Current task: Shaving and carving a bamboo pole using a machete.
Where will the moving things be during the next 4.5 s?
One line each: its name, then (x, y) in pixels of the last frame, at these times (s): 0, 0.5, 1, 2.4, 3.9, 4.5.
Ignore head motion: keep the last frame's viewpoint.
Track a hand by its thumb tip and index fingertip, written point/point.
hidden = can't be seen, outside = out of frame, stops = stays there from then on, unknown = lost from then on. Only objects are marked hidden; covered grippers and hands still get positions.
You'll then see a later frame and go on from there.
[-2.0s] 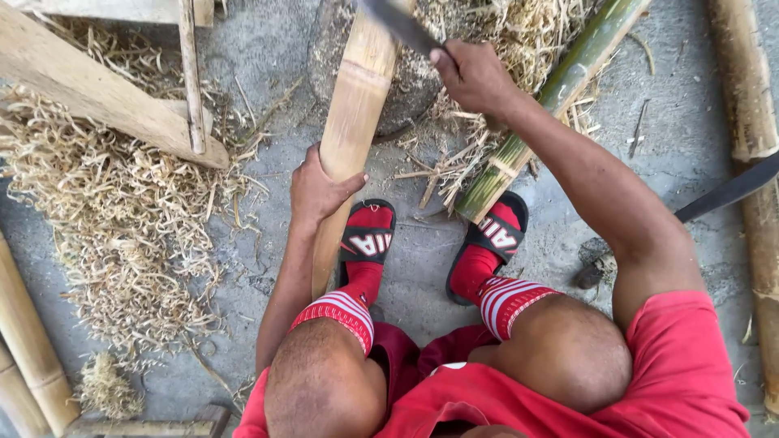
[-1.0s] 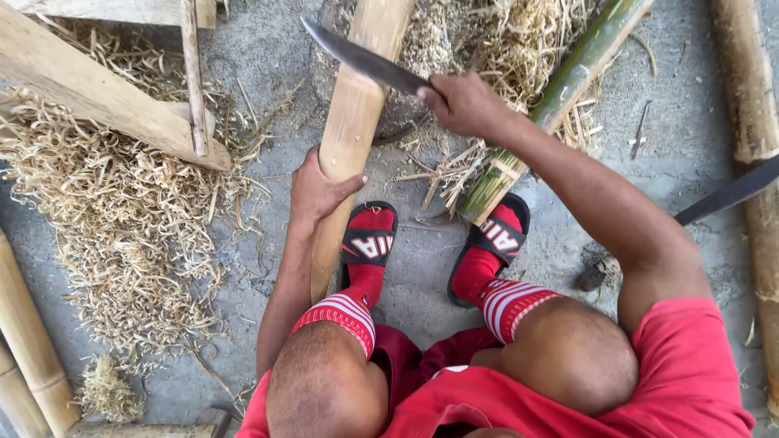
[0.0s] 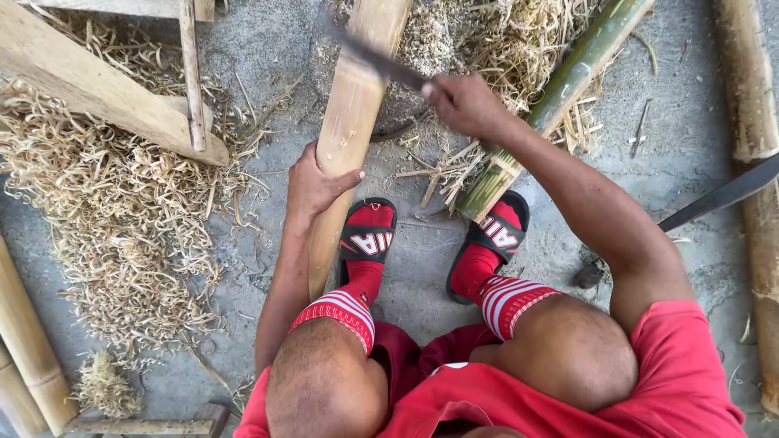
short machete with wooden handle: (409, 78) (402, 91) (379, 122) (417, 76) (489, 98) (756, 141)
long pale bamboo pole: (348, 128) (347, 128) (348, 134) (359, 139) (367, 137) (341, 157)
left hand: (362, 176)/(327, 142) (361, 177)/(325, 143) (366, 175)/(329, 143) (366, 198)/(342, 164) (341, 219)/(330, 190) (294, 298)/(287, 277)
right hand: (425, 94)/(438, 109) (425, 95)/(439, 109) (396, 141)/(404, 110) (431, 110)/(456, 118) (491, 107)/(523, 98) (727, 153)/(755, 143)

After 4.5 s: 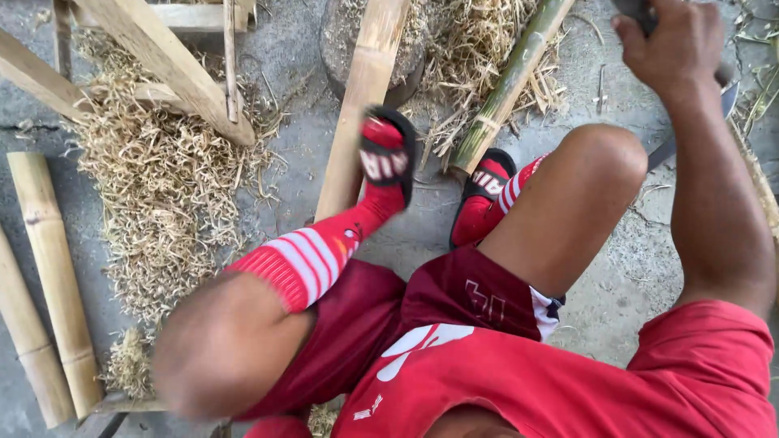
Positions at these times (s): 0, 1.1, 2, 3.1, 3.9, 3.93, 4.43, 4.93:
short machete with wooden handle: (645, 17) (422, 97) (410, 102) (410, 128) (411, 119) (412, 119) (470, 66) (465, 52)
long pale bamboo pole: (351, 146) (362, 179) (368, 172) (368, 172) (368, 172) (368, 172) (369, 156) (377, 148)
left hand: (312, 254)/(306, 239) (253, 244)/(238, 224) (303, 134)/(291, 88) (376, 95)/(371, 87) (371, 80)/(360, 97) (372, 81)/(362, 95) (390, 141)/(360, 118) (370, 219)/(350, 186)
right hand: (629, 31)/(645, 20) (425, 109)/(445, 106) (413, 119)/(423, 93) (411, 143)/(424, 125) (412, 134)/(426, 106) (412, 133)/(426, 104) (464, 87)/(464, 74) (474, 67)/(469, 68)

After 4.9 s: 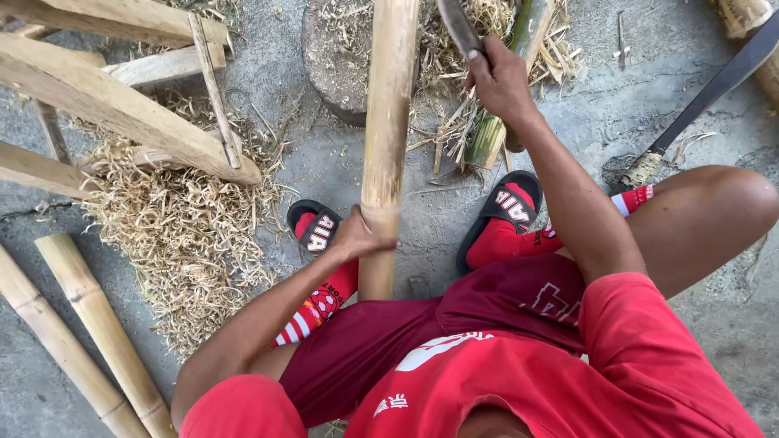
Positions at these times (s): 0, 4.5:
short machete with wooden handle: (467, 41) outside
long pale bamboo pole: (385, 152) (386, 119)
left hand: (395, 241)/(366, 206) outside
right hand: (480, 57)/(474, 58) outside

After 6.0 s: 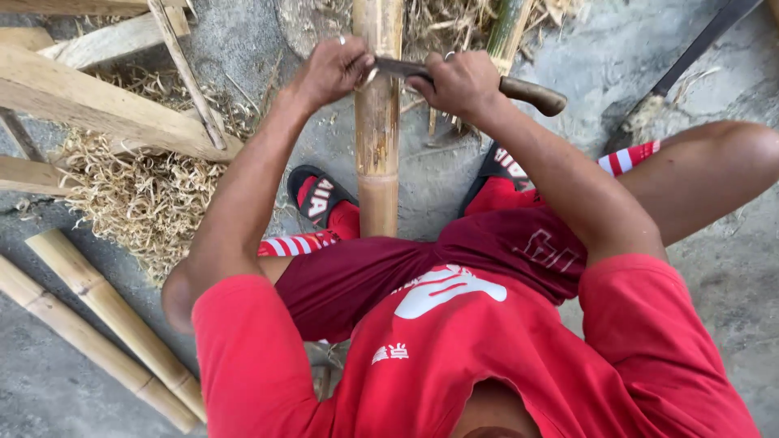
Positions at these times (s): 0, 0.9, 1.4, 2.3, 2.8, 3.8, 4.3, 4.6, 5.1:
short machete with wooden handle: (420, 71) (418, 161) (419, 103) outside outside (414, 16) (413, 60) (408, 99) (406, 143)
left hand: (373, 50)/(356, 62) (374, 150)/(361, 149) (385, 97)/(364, 97) outside outside (371, 4)/(356, 8) (370, 59)/(358, 57) (371, 91)/(358, 92) (366, 140)/(358, 138)
right hand: (409, 76)/(441, 73) (405, 165)/(430, 157) (420, 109)/(428, 106) outside outside (398, 21)/(421, 20) (395, 65)/(418, 65) (392, 103)/(414, 98) (391, 151)/(413, 143)

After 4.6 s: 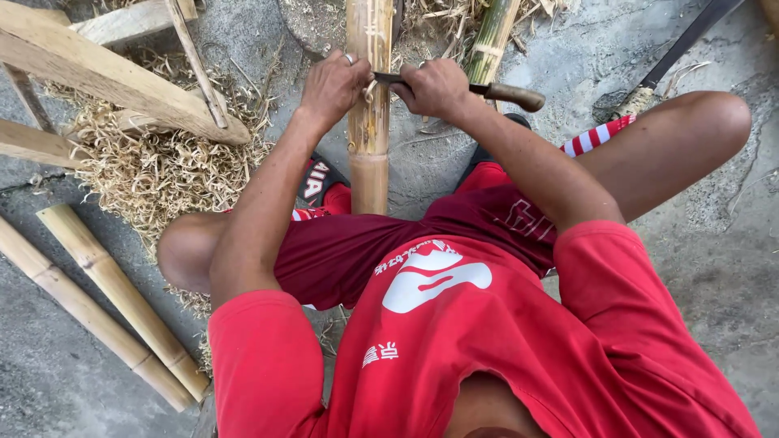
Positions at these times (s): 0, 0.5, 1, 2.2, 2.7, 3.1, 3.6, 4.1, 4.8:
short machete with wooden handle: (408, 80) (405, 124) (407, 153) outside outside outside outside outside (413, 61)
left hand: (372, 72)/(360, 73) (366, 120)/(359, 118) (365, 158)/(358, 155) unknown
right hand: (392, 84)/(414, 80) (390, 131)/(412, 125) (390, 165)/(408, 157) outside outside outside outside outside (397, 70)/(419, 68)

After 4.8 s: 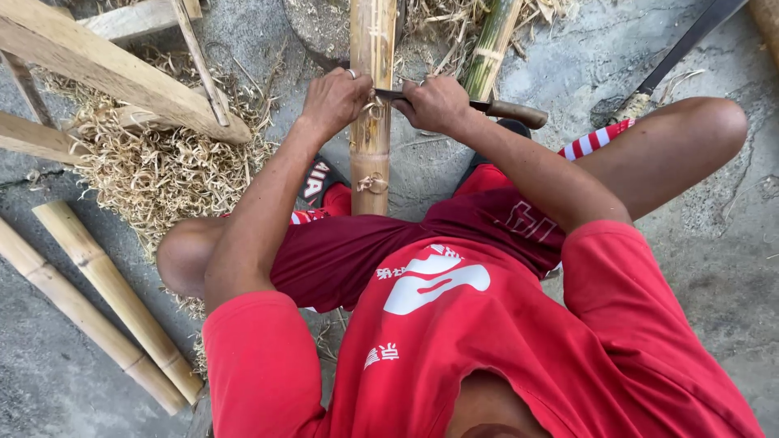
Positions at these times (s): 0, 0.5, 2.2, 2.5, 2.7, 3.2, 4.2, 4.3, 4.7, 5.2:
short machete with wooden handle: (410, 97) (406, 142) outside outside outside outside (409, 60) (410, 59) (407, 95) (404, 143)
left hand: (369, 94)/(360, 93) (366, 136)/(359, 137) unknown
right hand: (395, 104)/(416, 102) (391, 147)/(413, 143) outside outside outside outside (392, 67)/(417, 65) (392, 67)/(417, 65) (391, 100)/(414, 96) (386, 150)/(407, 144)

